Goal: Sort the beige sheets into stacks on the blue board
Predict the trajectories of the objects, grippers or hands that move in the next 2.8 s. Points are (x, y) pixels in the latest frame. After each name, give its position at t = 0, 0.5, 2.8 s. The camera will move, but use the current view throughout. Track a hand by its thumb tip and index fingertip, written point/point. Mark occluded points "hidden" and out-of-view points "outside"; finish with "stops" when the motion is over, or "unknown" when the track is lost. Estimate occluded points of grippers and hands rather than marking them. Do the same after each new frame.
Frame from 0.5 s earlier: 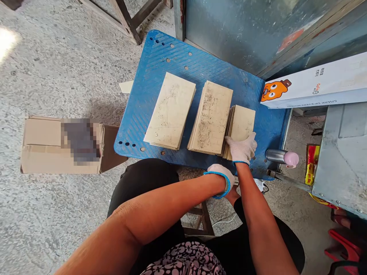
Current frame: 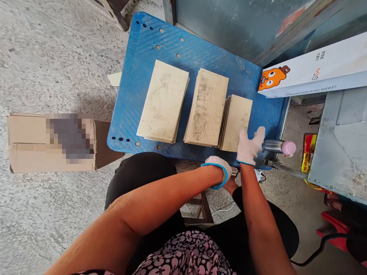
beige rectangular sheet: hidden (229, 173) (245, 149)
right hand: (243, 130)/(262, 129) (218, 174)/(242, 170) (228, 161)/(256, 149)

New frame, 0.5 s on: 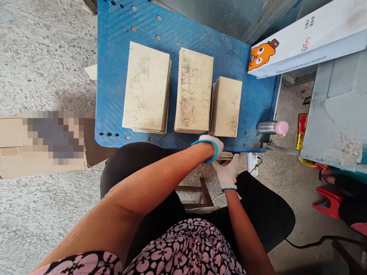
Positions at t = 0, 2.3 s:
beige rectangular sheet: (225, 159) (238, 133)
left hand: (215, 159)/(217, 152) (238, 135)/(227, 140)
right hand: (213, 160)/(237, 154) (221, 145)/(248, 131)

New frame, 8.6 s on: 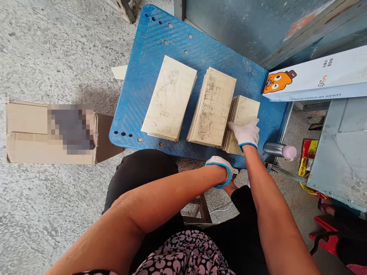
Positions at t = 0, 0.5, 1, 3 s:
beige rectangular sheet: hidden hidden (230, 171) (252, 155)
right hand: (228, 125)/(258, 120) (248, 115)/(268, 114) (225, 173)/(244, 172) (228, 168)/(256, 158)

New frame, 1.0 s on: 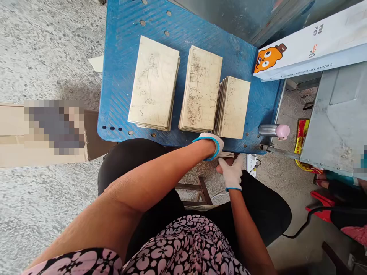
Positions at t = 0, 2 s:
beige rectangular sheet: (225, 155) (244, 136)
left hand: (211, 157)/(216, 150) (239, 143)/(229, 146)
right hand: (220, 158)/(239, 156) (222, 152)/(249, 140)

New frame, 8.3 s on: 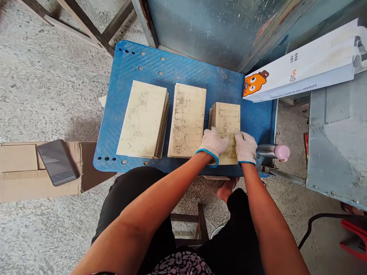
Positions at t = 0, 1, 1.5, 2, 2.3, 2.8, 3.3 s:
beige rectangular sheet: (217, 178) (217, 178) (217, 178) (215, 179) (224, 185) (243, 173) (241, 152)
left hand: (226, 139)/(215, 133) (223, 143)/(219, 135) (230, 148)/(226, 140) (226, 156)/(225, 155) (218, 180)/(217, 180) (236, 173)/(227, 177) (237, 149)/(227, 156)
right hand: (238, 131)/(234, 135) (246, 129)/(240, 135) (236, 183)/(234, 178) (226, 181)/(221, 178) (238, 183)/(233, 182) (266, 157)/(265, 153) (224, 161)/(255, 139)

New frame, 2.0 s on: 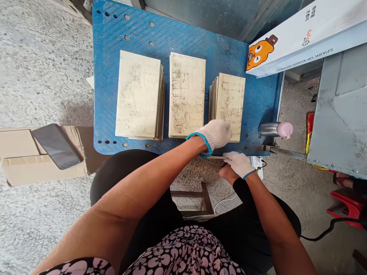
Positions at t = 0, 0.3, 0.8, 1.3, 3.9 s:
beige rectangular sheet: (217, 157) (226, 161) (246, 147) (244, 127) (227, 105)
left hand: (228, 134)/(227, 134) (220, 158)/(218, 158) (237, 150)/(229, 154) (239, 126)/(229, 134) (233, 99)/(218, 99)
right hand: (226, 159)/(222, 157) (239, 160)/(234, 160) (269, 133)/(268, 130) (226, 139)/(257, 116) (234, 100)/(234, 97)

